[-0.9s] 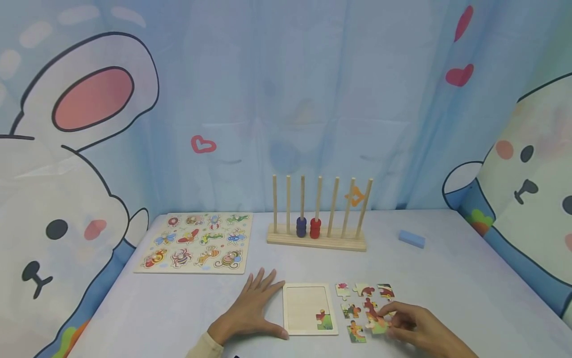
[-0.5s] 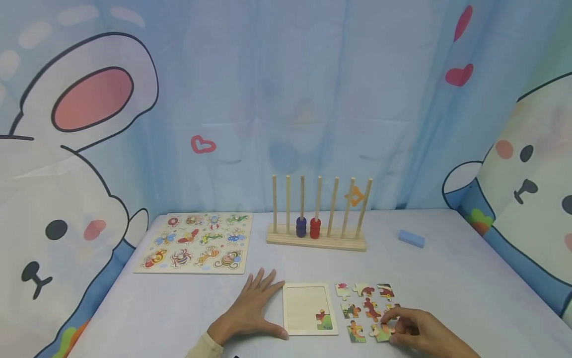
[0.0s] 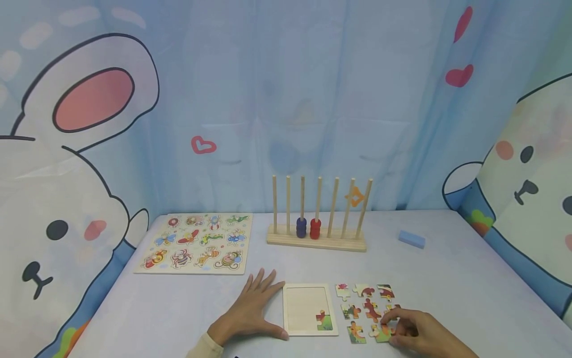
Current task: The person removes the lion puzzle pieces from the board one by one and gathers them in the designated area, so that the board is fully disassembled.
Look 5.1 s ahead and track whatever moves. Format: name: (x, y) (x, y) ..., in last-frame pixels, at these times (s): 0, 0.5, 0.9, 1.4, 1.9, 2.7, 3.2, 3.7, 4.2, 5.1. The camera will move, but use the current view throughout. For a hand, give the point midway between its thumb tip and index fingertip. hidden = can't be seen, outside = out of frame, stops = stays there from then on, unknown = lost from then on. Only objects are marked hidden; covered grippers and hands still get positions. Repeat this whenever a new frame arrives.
green and red lion puzzle corner piece: (324, 321) (324, 321) (324, 321) (324, 321) (324, 321) (325, 321) (324, 321) (326, 320) (324, 321) (339, 313)
right hand: (397, 328) (397, 327) (389, 313) (353, 304) (336, 315) (332, 318) (334, 317) (336, 316) (337, 311) (349, 299)

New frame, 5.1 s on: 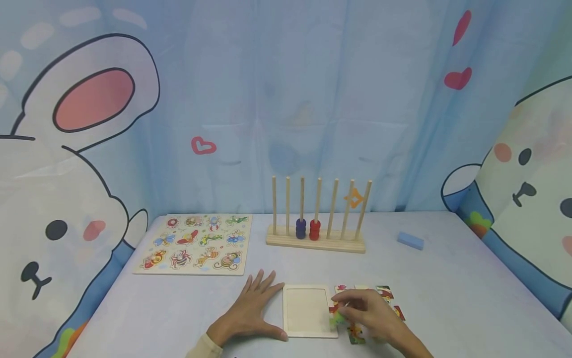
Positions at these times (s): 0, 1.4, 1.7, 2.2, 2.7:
green and red lion puzzle corner piece: (338, 314) (382, 318) (393, 322) (406, 331) (408, 337)
right hand: (348, 300) (391, 302) (400, 306) (412, 313) (413, 319)

